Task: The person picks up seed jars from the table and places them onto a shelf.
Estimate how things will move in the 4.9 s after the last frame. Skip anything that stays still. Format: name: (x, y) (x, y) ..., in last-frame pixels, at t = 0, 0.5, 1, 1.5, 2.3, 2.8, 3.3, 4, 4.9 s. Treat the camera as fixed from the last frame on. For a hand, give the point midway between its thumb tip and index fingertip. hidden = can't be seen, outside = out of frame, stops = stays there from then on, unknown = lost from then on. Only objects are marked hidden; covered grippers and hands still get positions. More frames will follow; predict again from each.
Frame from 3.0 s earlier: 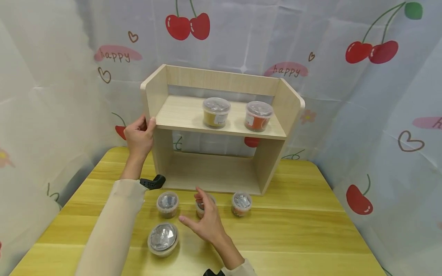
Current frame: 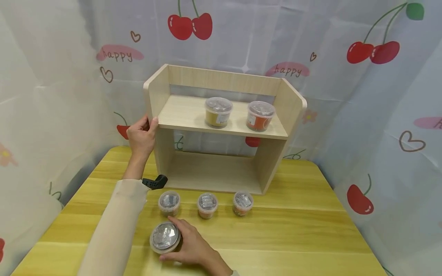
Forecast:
large seed jar with yellow label: (166, 238) (166, 238) (171, 233) (173, 230) (177, 224) (180, 219) (183, 213) (186, 205) (188, 189)
right hand: (167, 236) (167, 236) (171, 230) (173, 227) (178, 221) (180, 215) (184, 209) (185, 201) (188, 184)

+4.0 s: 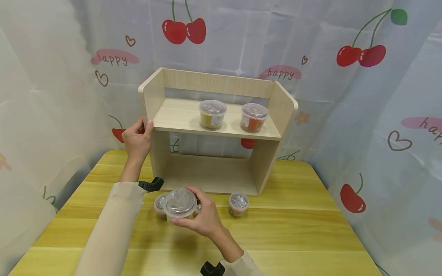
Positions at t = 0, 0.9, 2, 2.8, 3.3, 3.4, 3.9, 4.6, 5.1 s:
large seed jar with yellow label: (181, 206) (183, 189) (186, 172) (185, 159) (184, 148) (183, 147) (181, 135) (173, 121) (169, 109)
right hand: (181, 203) (184, 185) (187, 168) (186, 155) (184, 143) (184, 141) (182, 129) (173, 115) (169, 103)

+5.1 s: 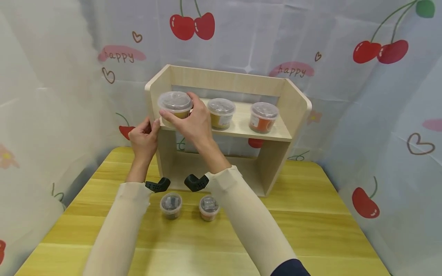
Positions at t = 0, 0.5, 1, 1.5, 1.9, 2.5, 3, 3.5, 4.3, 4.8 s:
right hand: (176, 102) (175, 97) (176, 99) (177, 101) (178, 102) (180, 106) (184, 113) (190, 120) (209, 132) (218, 143)

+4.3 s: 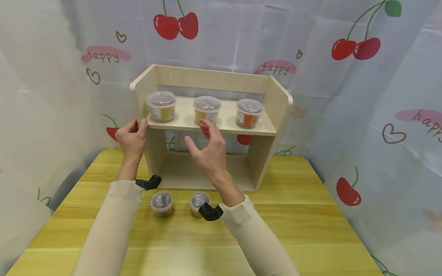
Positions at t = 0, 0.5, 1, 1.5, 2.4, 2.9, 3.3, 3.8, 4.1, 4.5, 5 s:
right hand: (195, 129) (205, 139) (215, 148) (223, 155) (235, 166) (241, 175) (242, 181) (240, 188) (239, 193) (238, 195) (236, 197)

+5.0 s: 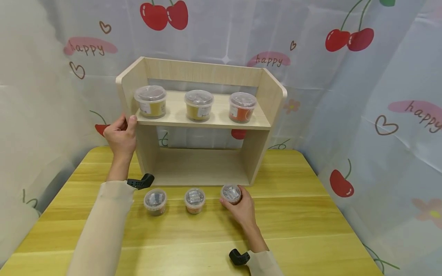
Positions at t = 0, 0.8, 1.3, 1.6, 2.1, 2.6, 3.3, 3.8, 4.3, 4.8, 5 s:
small seed jar with orange label: (231, 195) (232, 191) (233, 184) (233, 181) (234, 176) (233, 173) stops
right hand: (230, 193) (232, 187) (233, 181) (234, 179) (234, 174) (234, 171) (234, 169) (234, 169) (236, 169) (235, 169) (230, 171)

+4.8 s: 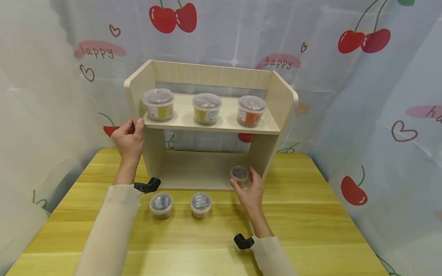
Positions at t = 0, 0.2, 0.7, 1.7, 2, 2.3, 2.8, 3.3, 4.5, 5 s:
small seed jar with clear lid: (201, 205) (201, 205) (201, 205) (201, 205) (201, 205) (201, 205) (201, 205) (201, 204) (205, 199) (208, 194)
right hand: (243, 173) (237, 176) (231, 183) (214, 193) (211, 195) (208, 198) (205, 199) (201, 203) (205, 197) (208, 192)

